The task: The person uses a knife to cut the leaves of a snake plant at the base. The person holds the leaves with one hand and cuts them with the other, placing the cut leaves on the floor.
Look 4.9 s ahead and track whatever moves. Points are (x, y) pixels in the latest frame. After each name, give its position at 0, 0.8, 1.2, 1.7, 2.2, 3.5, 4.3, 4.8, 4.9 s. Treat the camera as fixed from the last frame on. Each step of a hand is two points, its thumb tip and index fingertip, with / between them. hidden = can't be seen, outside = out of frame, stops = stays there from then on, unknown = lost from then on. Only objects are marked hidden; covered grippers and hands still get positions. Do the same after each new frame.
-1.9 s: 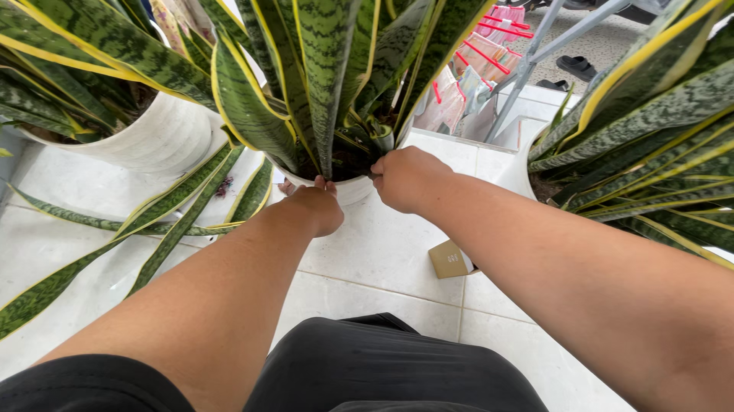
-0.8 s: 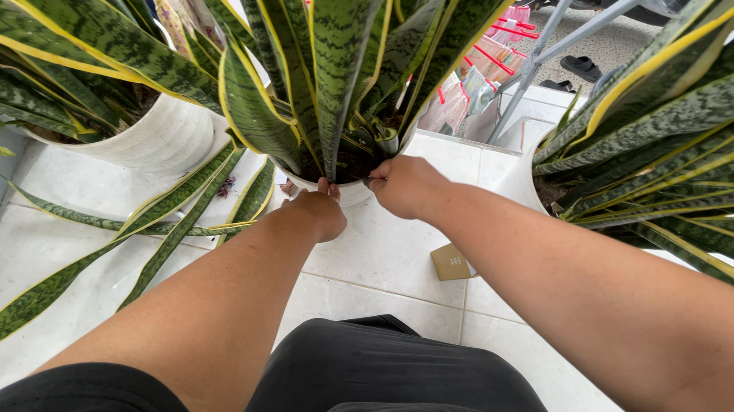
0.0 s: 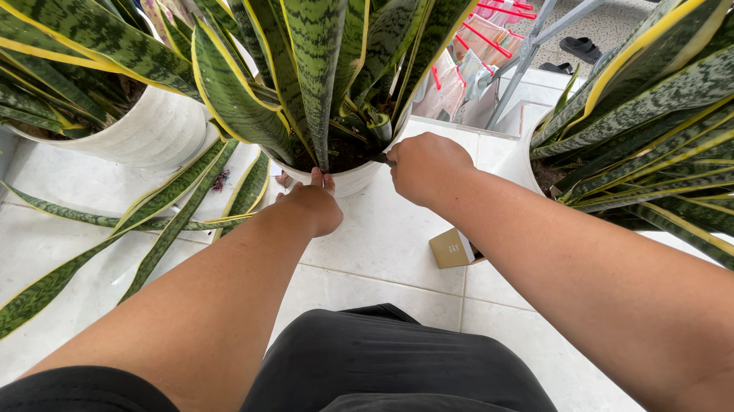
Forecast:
knife with wooden handle: (388, 160) (384, 160) (384, 160) (366, 164) (418, 176) (423, 139) (419, 156) (403, 160) (402, 161)
snake plant in white pot: (335, 119) (335, 119) (335, 119) (335, 119) (330, 117) (331, 119) (325, 123) (307, 122) (308, 123)
left hand: (323, 208)/(328, 176) (321, 211)/(325, 176) (320, 210)/(324, 174) (322, 210)/(322, 177) (334, 193)/(317, 172) (293, 171)/(280, 177) (279, 186)/(272, 190) (292, 175)/(314, 216) (280, 203)/(310, 216)
right hand: (399, 171)/(395, 166) (391, 168)/(389, 160) (394, 163)/(395, 155) (389, 174)/(378, 174) (430, 171)/(420, 178) (443, 157)/(431, 136) (443, 167)/(433, 153) (431, 175)/(408, 160) (430, 176)/(408, 162)

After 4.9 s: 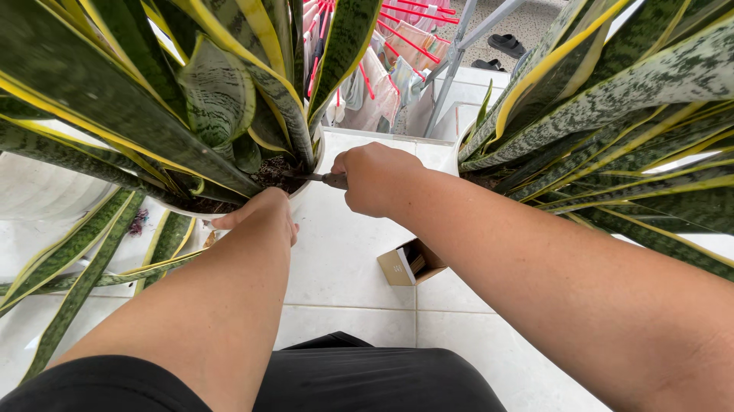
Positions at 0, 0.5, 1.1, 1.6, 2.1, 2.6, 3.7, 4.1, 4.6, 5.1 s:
knife with wooden handle: (331, 180) (316, 201) (301, 218) (285, 200) (297, 199) (289, 204) stops
snake plant in white pot: (232, 142) (256, 149) (261, 158) (243, 150) stops
left hand: (213, 232)/(253, 239) (260, 195)/(201, 193) (268, 205)/(194, 193) (269, 253)/(253, 197) (248, 262)/(258, 199) (244, 260)/(249, 196) stops
right hand: (361, 193)/(339, 179) (344, 213)/(326, 201) (319, 234)/(322, 223) (310, 215)/(305, 208) (292, 211)/(308, 212) (317, 225)/(302, 214) (287, 217)/(294, 196) (311, 219)/(310, 208) (280, 199)/(285, 206) (313, 212)/(298, 198)

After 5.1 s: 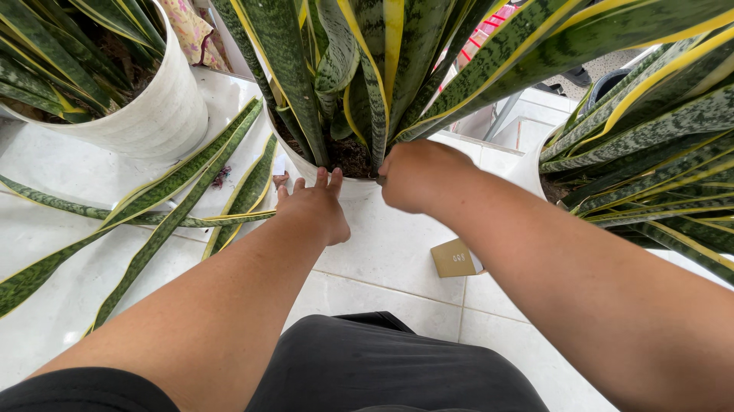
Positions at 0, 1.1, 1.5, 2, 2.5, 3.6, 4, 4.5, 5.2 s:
knife with wooden handle: (381, 180) (373, 178) (381, 191) (371, 181) (395, 179) (377, 188) (381, 181) (391, 185) (471, 161)
left hand: (322, 227)/(335, 168) (327, 231)/(336, 169) (330, 232)/(337, 168) (330, 235)/(337, 168) (331, 234)/(337, 170) (330, 235)/(334, 170) (331, 235)/(335, 170) (339, 238)/(335, 169) (321, 142)/(306, 189)
right hand: (402, 190)/(386, 177) (378, 186)/(378, 178) (380, 197)/(386, 183) (377, 189)/(377, 183) (407, 191)/(404, 179) (388, 216)/(386, 187) (400, 204)/(400, 202) (398, 196)/(395, 194) (493, 175)/(480, 158)

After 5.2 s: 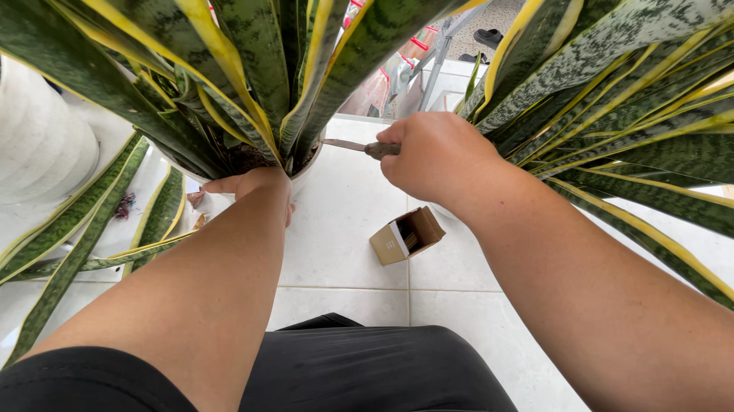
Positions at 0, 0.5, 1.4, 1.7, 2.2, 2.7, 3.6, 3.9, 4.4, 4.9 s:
knife with wooden handle: (374, 150) (360, 149) (344, 154) (347, 155) (336, 172) (322, 178) (297, 188) (289, 183) (295, 191) (292, 190)
snake plant in white pot: (243, 126) (233, 125) (221, 125) (240, 128) (265, 136) (246, 138) (238, 138) stops
left hand: (234, 153)/(233, 204) (178, 150)/(207, 186) (264, 180)/(202, 205) (243, 201)/(172, 190) (230, 198)/(229, 187) (292, 233)/(272, 173) (255, 267)/(230, 200) (243, 267)/(233, 202) stops
right hand: (396, 160)/(385, 145) (383, 160)/(373, 139) (361, 172)/(347, 152) (371, 166)/(352, 157) (367, 180)/(352, 179) (329, 189)/(334, 184) (304, 192)/(317, 179) (296, 186)/(300, 173) (307, 195)/(313, 184) (297, 193)/(308, 183)

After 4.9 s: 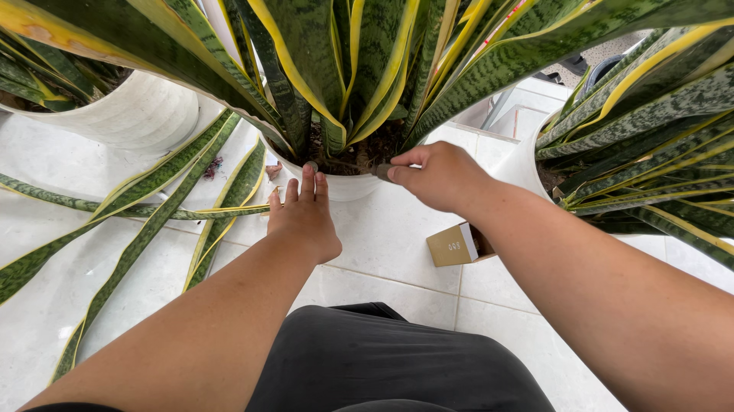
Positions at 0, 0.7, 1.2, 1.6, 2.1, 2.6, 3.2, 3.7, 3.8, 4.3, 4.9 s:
knife with wooden handle: (382, 172) (387, 172) (391, 170) (402, 169) (400, 179) (416, 187) (408, 181) (489, 221) (511, 239) (649, 282) (699, 279)
left hand: (316, 236)/(317, 173) (334, 227)/(319, 170) (336, 227)/(317, 172) (341, 219)/(316, 168) (335, 227)/(336, 170) (353, 231)/(344, 171) (363, 212)/(334, 165) (399, 226)/(375, 175) (415, 238)/(392, 182) (589, 267)/(549, 202) outside/(703, 109)
right hand: (389, 174)/(395, 167) (392, 177)/(397, 170) (401, 180)/(409, 187) (412, 169)/(415, 171) (406, 187)/(403, 177) (423, 199)/(419, 189) (413, 193)/(416, 188) (501, 226)/(492, 227) (530, 243)/(516, 249) (655, 293)/(639, 300) (698, 288)/(676, 298)

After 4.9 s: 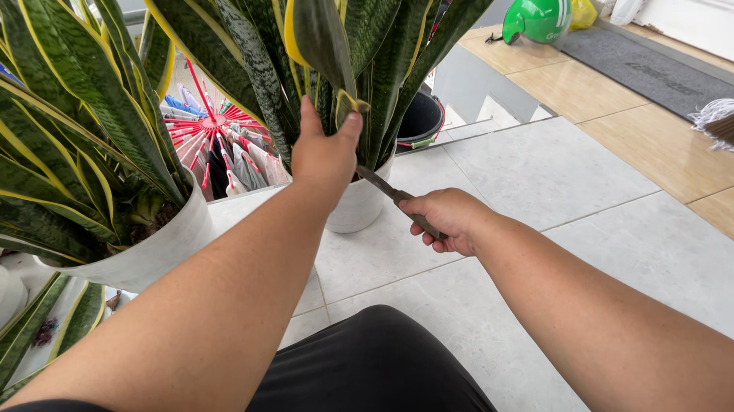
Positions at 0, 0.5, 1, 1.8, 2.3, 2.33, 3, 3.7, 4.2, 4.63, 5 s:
knife with wooden handle: (401, 198) (350, 219) (257, 236) (292, 231) (308, 228) (308, 228) (320, 231) (303, 248) (251, 285) (269, 284) (307, 270)
snake plant in white pot: (344, 143) (344, 143) (344, 143) (344, 167) (371, 162) (371, 162) (361, 164) (357, 165) (337, 161) (354, 154) (327, 159)
left hand: (358, 118)/(301, 100) (334, 204)/(327, 216) (264, 226)/(270, 232) (304, 229)/(304, 230) (320, 227)/(317, 226) (321, 228)/(317, 226) (332, 230)/(323, 228) (315, 251)/(309, 243) (263, 293)/(261, 284) (283, 290)/(280, 283) (322, 270)/(315, 268)
right hand: (401, 204)/(405, 219) (356, 215)/(356, 232) (294, 197)/(306, 224) (368, 189)/(357, 192) (406, 179)/(404, 188) (407, 178)/(404, 188) (396, 186)/(401, 180) (368, 194)/(384, 191) (324, 191)/(345, 209) (357, 197)/(361, 183) (384, 182)/(385, 166)

